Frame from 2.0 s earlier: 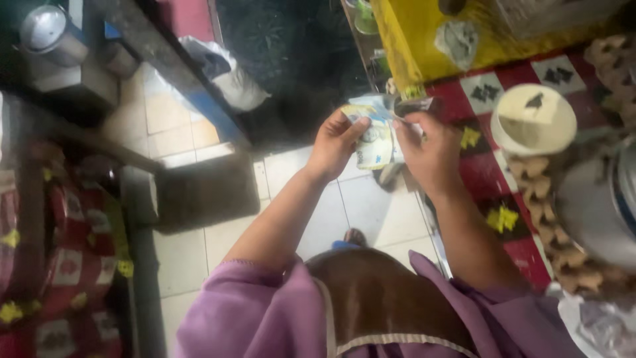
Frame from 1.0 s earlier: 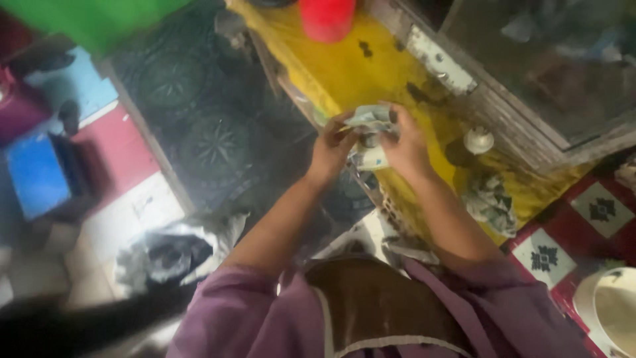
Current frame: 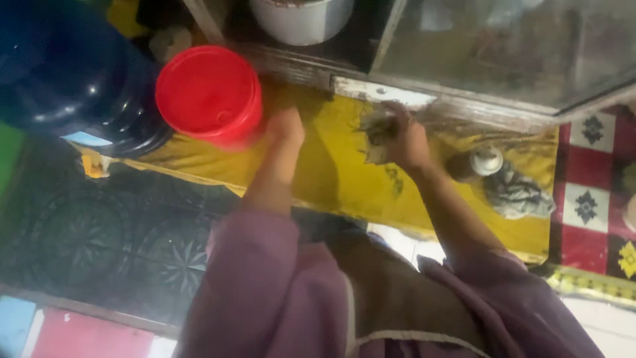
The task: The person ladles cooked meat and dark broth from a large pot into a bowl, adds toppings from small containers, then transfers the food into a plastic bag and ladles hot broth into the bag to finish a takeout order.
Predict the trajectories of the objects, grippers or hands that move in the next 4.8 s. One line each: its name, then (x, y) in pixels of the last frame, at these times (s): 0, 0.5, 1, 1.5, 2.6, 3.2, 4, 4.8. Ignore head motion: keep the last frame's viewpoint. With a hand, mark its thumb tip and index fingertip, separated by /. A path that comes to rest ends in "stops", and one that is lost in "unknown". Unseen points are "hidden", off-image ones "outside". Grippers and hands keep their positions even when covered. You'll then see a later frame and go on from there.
bunch of banknotes: (379, 136) (400, 148) (418, 156) (420, 157) (417, 149) (416, 149) (418, 147) (429, 112)
small keys: (321, 121) (351, 117) (382, 112) (381, 106) (390, 96) (389, 98) (389, 93) (373, 136)
cash drawer with white front: (383, 94) (383, 94) (383, 94) (383, 94) (388, 85) (388, 85) (384, 83) (375, 115)
left hand: (296, 119)/(294, 118) (314, 114)/(308, 113) (386, 105)/(376, 97) (380, 97)/(374, 95) (389, 81)/(390, 85) (389, 81)/(385, 85) (387, 76)/(387, 81) (384, 141)/(367, 140)
right hand: (385, 127)/(384, 104) (401, 152)/(415, 122) (425, 159)/(434, 133) (432, 158)/(438, 132) (425, 148)/(433, 124) (427, 148)/(434, 125) (431, 148)/(442, 129) (437, 111)/(448, 80)

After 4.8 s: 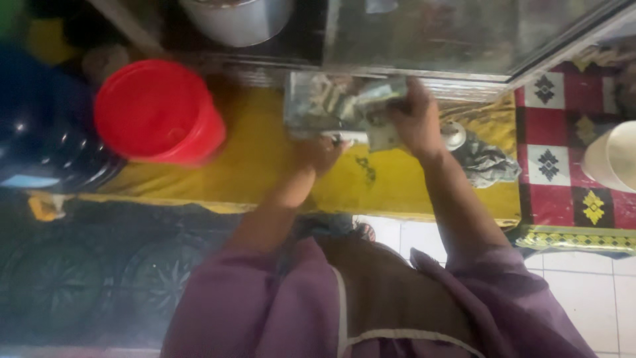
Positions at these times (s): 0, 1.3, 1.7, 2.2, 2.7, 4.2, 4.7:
small keys: (336, 141) (333, 93) hidden hidden hidden hidden hidden
cash drawer with white front: (336, 117) (340, 86) (322, 80) (357, 91) hidden hidden hidden
left hand: (349, 141)/(334, 142) (341, 93)/(327, 90) (323, 76)/(305, 84) (363, 41)/(348, 34) (614, 316)/outside outside outside
right hand: (390, 109)/(393, 79) (404, 181)/(405, 170) (434, 200)/(434, 190) (504, 236)/(504, 225) (635, 357)/outside outside outside

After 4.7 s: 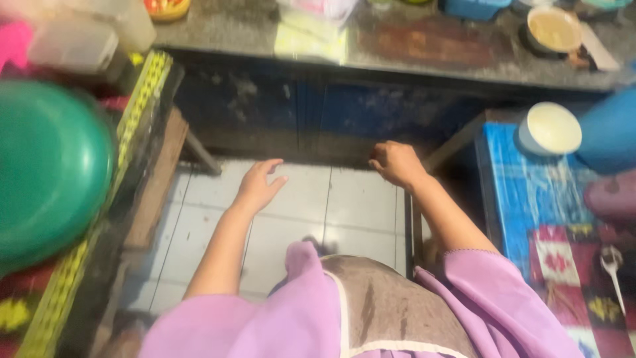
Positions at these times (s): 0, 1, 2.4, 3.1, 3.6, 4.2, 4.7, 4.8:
clear plastic bag: hidden outside outside (398, 9) (451, 49) (522, 121) (517, 142) (505, 147)
plain cream bowl: (550, 129) (550, 129) (550, 129) (550, 129) (550, 129) (550, 129) (529, 142) (524, 146)
left hand: (285, 179)/(280, 161) (334, 15)/(327, 4) outside (398, 19)/(401, 14) (440, 29)/(440, 35) (500, 111)/(504, 107) (494, 133)/(497, 127) (485, 139)/(487, 137)
right hand: (371, 165)/(376, 159) (327, 13)/(332, 17) outside (408, 7)/outside (464, 76)/(481, 54) (530, 146)/(535, 146) (522, 172)/(541, 158) (512, 174)/(526, 164)

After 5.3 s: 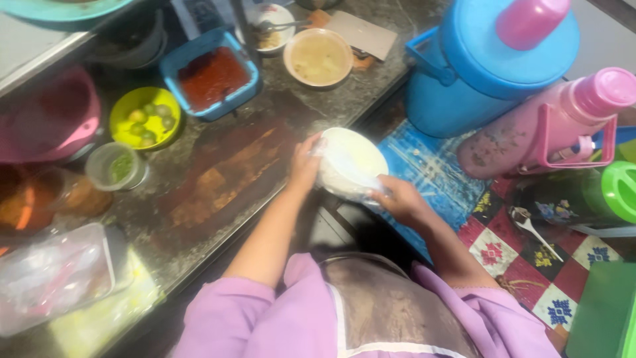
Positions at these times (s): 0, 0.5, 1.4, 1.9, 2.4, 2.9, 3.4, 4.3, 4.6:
clear plastic bag: (348, 172) (245, 200) (208, 159) (194, 170) (191, 170) (191, 170) (191, 170) hidden hidden
plain cream bowl: (351, 162) (245, 204) (205, 168) (194, 175) (192, 171) (192, 171) (192, 171) hidden hidden
white bowl with red LEZZAA lettering: (269, 28) (269, 28) (269, 28) (269, 28) (265, 29) (292, 16) (363, 190) outside outside
metal spoon: (278, 26) (278, 26) (278, 26) (278, 26) (275, 25) (310, 19) (373, 191) outside outside
left hand: (323, 146)/(319, 136) (217, 207)/(217, 178) (184, 167)/(164, 154) (218, 180)/(217, 177) (275, 64)/(272, 57) (278, 71)/(274, 69) (341, 171)/(350, 164) outside outside
right hand: (372, 195)/(372, 188) (293, 188)/(287, 178) (269, 100)/(267, 103) (294, 22)/(295, 12) (290, 28)/(289, 24) (331, 23)/(331, 18) (398, 183)/(399, 174) outside outside

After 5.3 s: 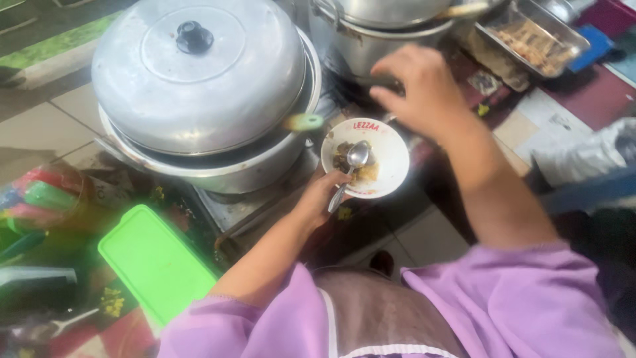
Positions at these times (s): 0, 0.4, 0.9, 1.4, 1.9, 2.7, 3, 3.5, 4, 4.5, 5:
white bowl with red LEZZAA lettering: (365, 157) (371, 106) (357, 119) (345, 152) (353, 159) (392, 86) (400, 72) (404, 73) (400, 72) (410, 81) (419, 86)
metal spoon: (349, 171) (360, 126) (349, 139) (338, 172) (343, 178) (387, 108) (399, 92) (399, 93) (392, 95) (400, 103) (408, 106)
aluminium pot lid with black knob: (390, 8) outside (288, 12) (195, 60) (203, 71) stops
black ladle with cream handle: (459, 11) (459, 11) (459, 11) (459, 11) (459, 11) outside outside outside outside outside outside
left hand: (345, 178)/(343, 156) (350, 141)/(327, 117) (339, 157)/(312, 135) (335, 180)/(306, 153) (339, 188)/(314, 159) (356, 141)/(334, 123) (365, 131)/(338, 118) (366, 129)/(344, 114) (363, 124)/(338, 107) (376, 124)/(354, 108) (384, 127)/(366, 110)
right hand: (376, 94)/(379, 75) outside unknown

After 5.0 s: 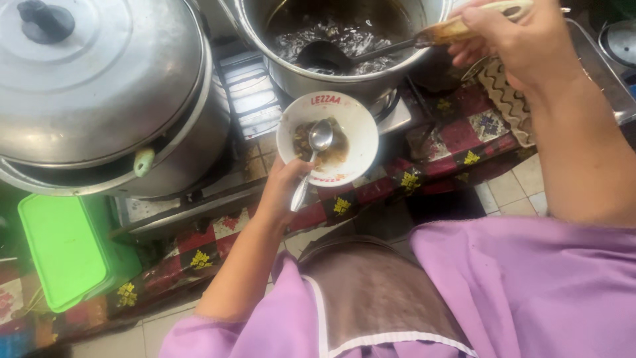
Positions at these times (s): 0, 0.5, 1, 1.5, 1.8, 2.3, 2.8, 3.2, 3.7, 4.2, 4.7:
white bowl with red LEZZAA lettering: (327, 138) (326, 137) (322, 135) (327, 143) (369, 136) (449, 133) (499, 113) (498, 110) (494, 129) (591, 231) outside
metal spoon: (313, 157) (312, 157) (308, 154) (311, 159) (350, 152) (428, 147) (482, 127) (483, 126) (476, 142) (572, 232) outside
black ladle with cream handle: (422, 39) (428, 52) (414, 69) (473, 59) (510, 41) outside (623, 84) (573, 91) (563, 98) stops
left hand: (306, 165)/(304, 136) (304, 164)/(304, 135) (302, 162)/(302, 134) (305, 167)/(306, 137) (344, 160)/(349, 135) (425, 154)/(425, 125) (484, 133)/(480, 108) (486, 129)/(478, 105) (477, 146)/(470, 125) (565, 238)/(577, 211) outside
right hand: (472, 15)/(458, 16) (478, 36)/(465, 31) (426, 83)/(420, 67) (433, 106)/(437, 89) (487, 77)/(493, 55) outside (603, 113)/(603, 109) (558, 118)/(560, 113) (544, 151)/(549, 147) outside/(628, 248) outside

